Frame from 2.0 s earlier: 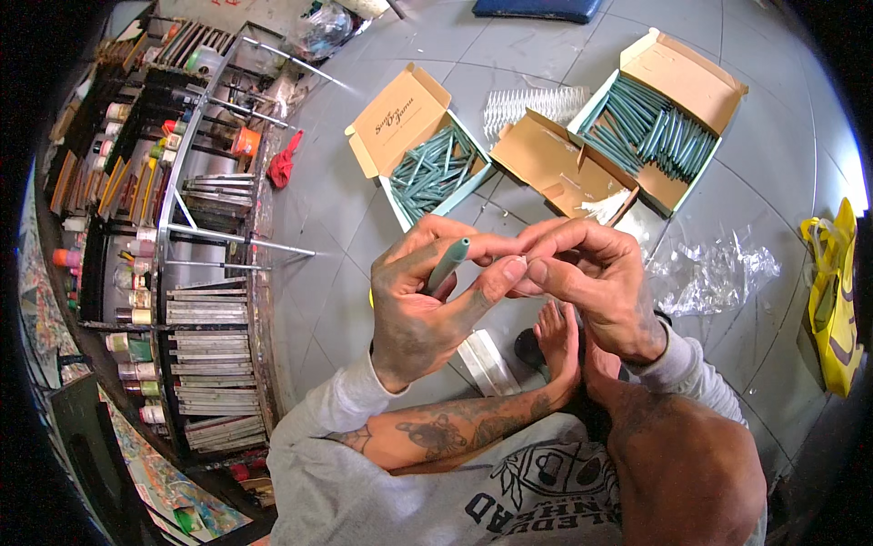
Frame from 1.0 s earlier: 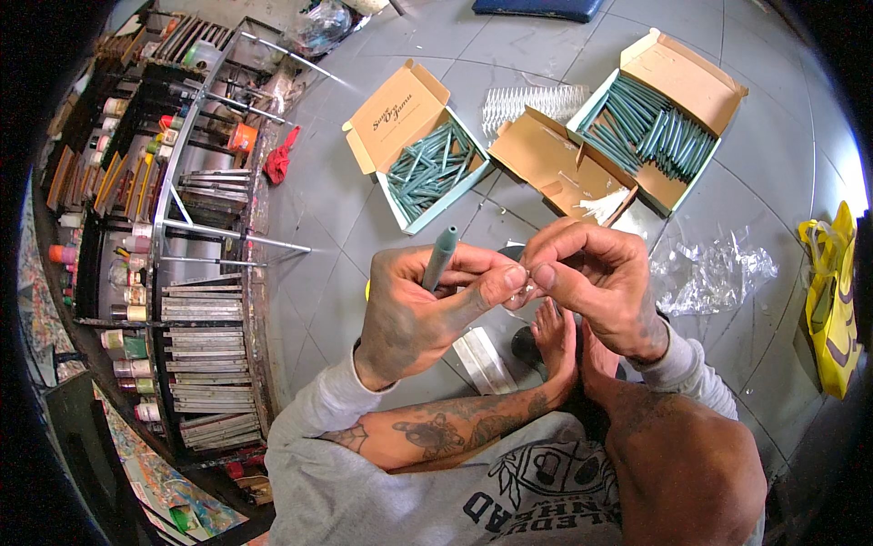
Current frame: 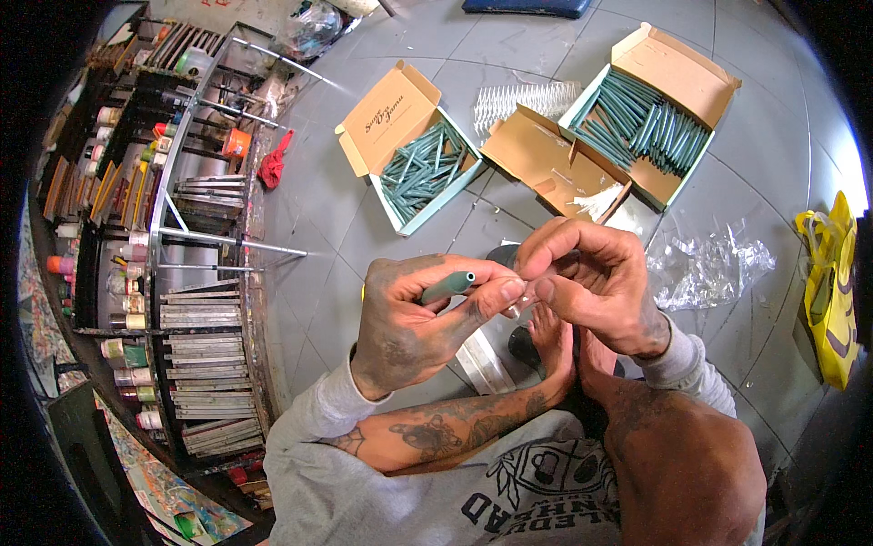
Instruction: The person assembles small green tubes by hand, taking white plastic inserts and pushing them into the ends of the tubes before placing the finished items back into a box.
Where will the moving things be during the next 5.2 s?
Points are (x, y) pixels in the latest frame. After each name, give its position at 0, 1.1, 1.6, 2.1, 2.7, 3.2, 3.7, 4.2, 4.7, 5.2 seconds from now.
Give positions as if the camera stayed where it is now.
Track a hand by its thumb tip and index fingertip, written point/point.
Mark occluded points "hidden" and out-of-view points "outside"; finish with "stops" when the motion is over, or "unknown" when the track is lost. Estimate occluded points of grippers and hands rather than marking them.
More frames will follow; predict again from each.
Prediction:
green pen tube: (446, 287) (467, 309) (485, 326) (468, 322) (482, 327) (475, 321) (468, 319) (451, 311) (451, 296) (477, 319)
clear strip with white lettering: (524, 296) (527, 295) (534, 300) (526, 304) (533, 302) (534, 298) (528, 297) (523, 278) (516, 254) (522, 270)
left hand: (501, 292)/(504, 280) (516, 290)/(517, 277) (522, 304)/(522, 284) (520, 301)/(517, 287) (523, 304)/(521, 285) (520, 294)/(517, 281) (520, 297)/(517, 283) (513, 280)/(511, 266) (507, 265)/(501, 248) (503, 284)/(513, 253)
right hand: (543, 285)/(534, 270) (544, 288)/(539, 281) (541, 304)/(549, 284) (551, 309)/(547, 287) (544, 304)/(549, 287) (548, 299)/(552, 287) (546, 289)/(546, 289) (541, 285)/(542, 265) (523, 277)/(526, 249) (528, 284)/(535, 260)

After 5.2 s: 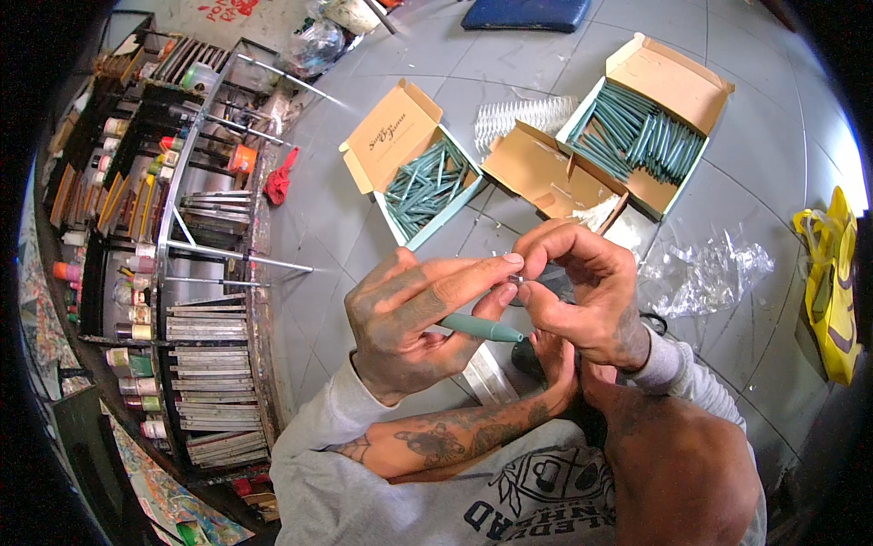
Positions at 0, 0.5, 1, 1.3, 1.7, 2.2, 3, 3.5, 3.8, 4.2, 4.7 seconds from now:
green pen tube: (475, 326) (477, 340) (485, 368) (464, 364) (389, 249) (466, 292) (491, 282) (413, 263) (412, 282) (420, 290) (416, 293)
clear strip with white lettering: (517, 280) (514, 287) hidden hidden hidden (574, 325) (541, 303) (486, 268) (496, 253) stops
left hand: (499, 294)/(507, 264) (482, 298)/(498, 285) (482, 313)/(506, 296) (478, 308)/(495, 297) (442, 255)/(438, 244) (488, 308)/(485, 298) (524, 318)/(522, 300) (469, 265)/(481, 269) (484, 269)/(490, 269) (489, 271)/(496, 267) (484, 271)/(486, 254)
right hand: (523, 293)/(529, 271) (520, 296)/(525, 278) (516, 306)/(522, 291) (514, 310)/(520, 284) (573, 240)/(576, 212) (583, 330)/(588, 317) (521, 321)/(549, 318) (510, 282)/(516, 225) (509, 273)/(520, 238) (517, 267)/(524, 237) (512, 271)/(511, 251)

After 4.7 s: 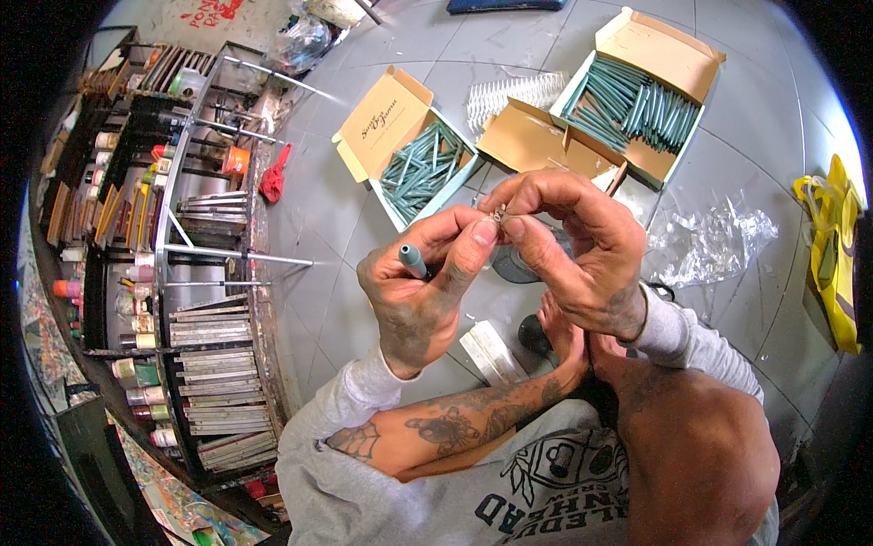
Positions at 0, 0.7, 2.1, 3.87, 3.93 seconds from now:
green pen tube: (413, 262) (425, 260) (455, 275) (420, 249) (438, 243)
clear strip with white lettering: (498, 216) (508, 225) (529, 228) (552, 206) (555, 206)
left hand: (484, 233)/(485, 217) (488, 234)/(482, 221) (520, 259)/(512, 244) (431, 230)/(448, 215) (456, 248)/(466, 229)
right hand: (514, 231)/(511, 210) (524, 228)/(533, 212) (535, 211)/(551, 197) (584, 189)/(555, 193) (585, 185)/(554, 189)

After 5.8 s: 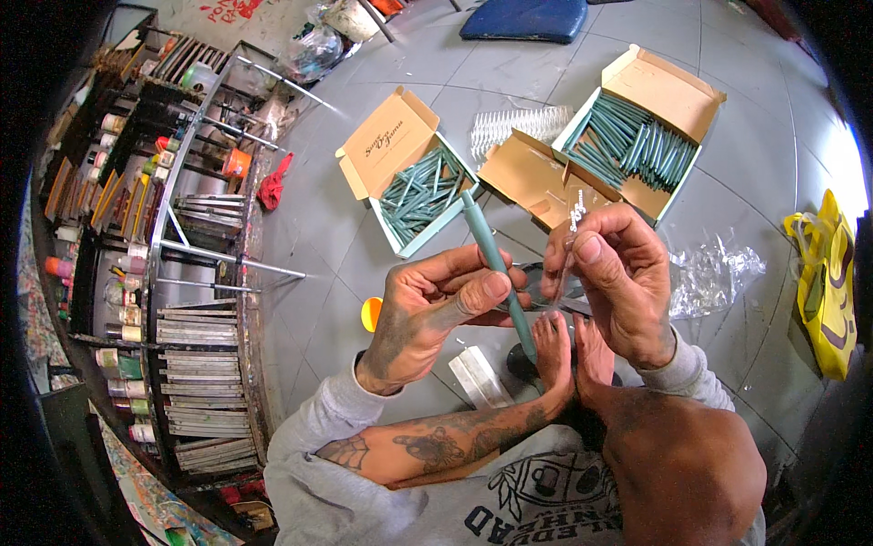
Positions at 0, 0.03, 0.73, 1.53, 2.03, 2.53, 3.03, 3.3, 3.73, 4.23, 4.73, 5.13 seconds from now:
green pen tube: (498, 273) (497, 273) (475, 251) (476, 280) (485, 286) (487, 286) (489, 286) (489, 287) (490, 286) (488, 283) (488, 281) (488, 272)
clear strip with white lettering: (570, 246) (568, 245) (522, 305) (506, 307) (497, 301) (498, 303) (499, 303) (499, 304) (500, 304) (500, 304) (500, 306) (504, 297)
left hand: (491, 276)/(506, 260) (490, 276)/(505, 259) (458, 251)/(471, 227) (427, 255)/(438, 224) (440, 258)/(453, 227) (436, 255)/(455, 231) (436, 258)/(457, 233) (436, 260)/(458, 235) (437, 257)/(459, 232) (437, 260)/(459, 233) (451, 262)/(458, 230) (453, 253)/(456, 224)
right hand: (592, 242)/(574, 240) (589, 243)/(572, 241) (532, 295)/(520, 292) (520, 301)/(508, 299) (509, 295)/(497, 293) (507, 293)/(497, 289) (507, 292)/(497, 287) (505, 293)/(497, 289) (506, 295)/(499, 290) (506, 294)/(500, 290) (504, 290)/(500, 288) (503, 280)/(503, 285)

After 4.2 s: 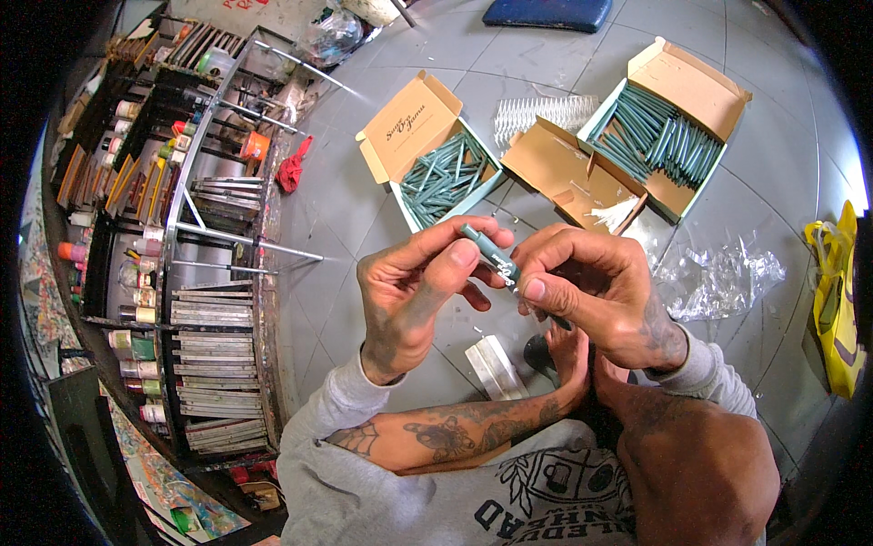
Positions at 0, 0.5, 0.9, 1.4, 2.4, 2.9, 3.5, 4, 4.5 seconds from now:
green pen tube: (514, 276) (514, 273) (514, 263) (514, 261) (516, 257) (518, 258) (516, 258) (518, 253) (508, 253)
left hand: (463, 249)/(486, 222) (477, 252)/(485, 218) (479, 243)/(483, 213) (485, 245)/(481, 207) (481, 237)/(483, 207) (486, 242)/(486, 210) (484, 242)/(484, 210) (507, 255)/(490, 206) (496, 245)/(483, 203)
right hand: (532, 287)/(526, 283) (531, 284)/(526, 281) (529, 273)/(529, 278) (527, 271)/(537, 281) (531, 272)/(539, 278) (532, 271)/(537, 279) (528, 270)/(541, 281) (529, 265)/(540, 278) (533, 275)/(531, 275)

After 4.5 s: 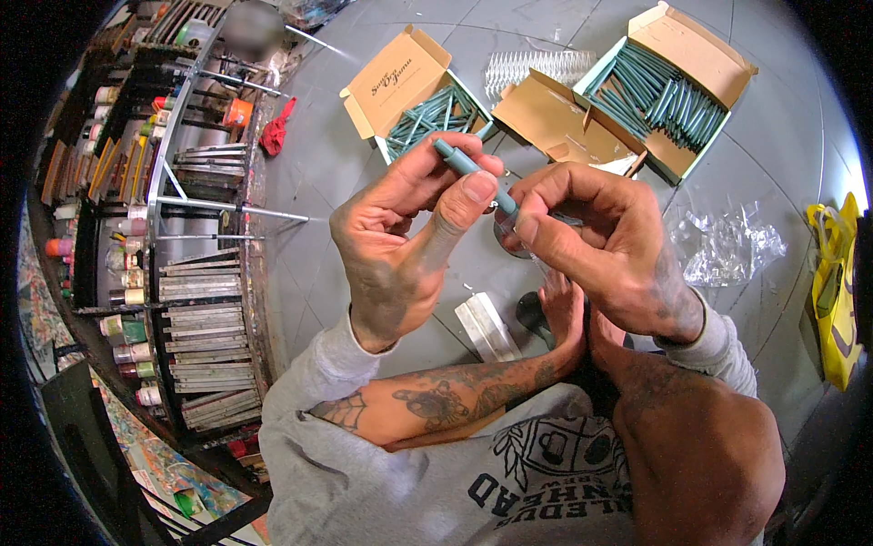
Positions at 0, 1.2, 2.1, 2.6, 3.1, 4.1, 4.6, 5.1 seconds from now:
green pen tube: (501, 198) (488, 194) (486, 195) (489, 192) (487, 167) (483, 165) (483, 167) (479, 157)
clear strip with white lettering: (518, 229) (511, 230) (505, 218) (503, 211) (506, 194) (499, 188) (499, 185) (508, 195)
left hand: (487, 187)/(471, 141) (466, 175)/(454, 134) (462, 174)/(450, 132) (483, 187)/(446, 116) (501, 176)/(453, 113) (482, 167)/(451, 111) (482, 164)/(459, 115) (494, 178)/(507, 162)
right hand: (529, 223)/(527, 224) (536, 233)/(532, 230) (532, 226)/(537, 228) (537, 224)/(540, 226) stops

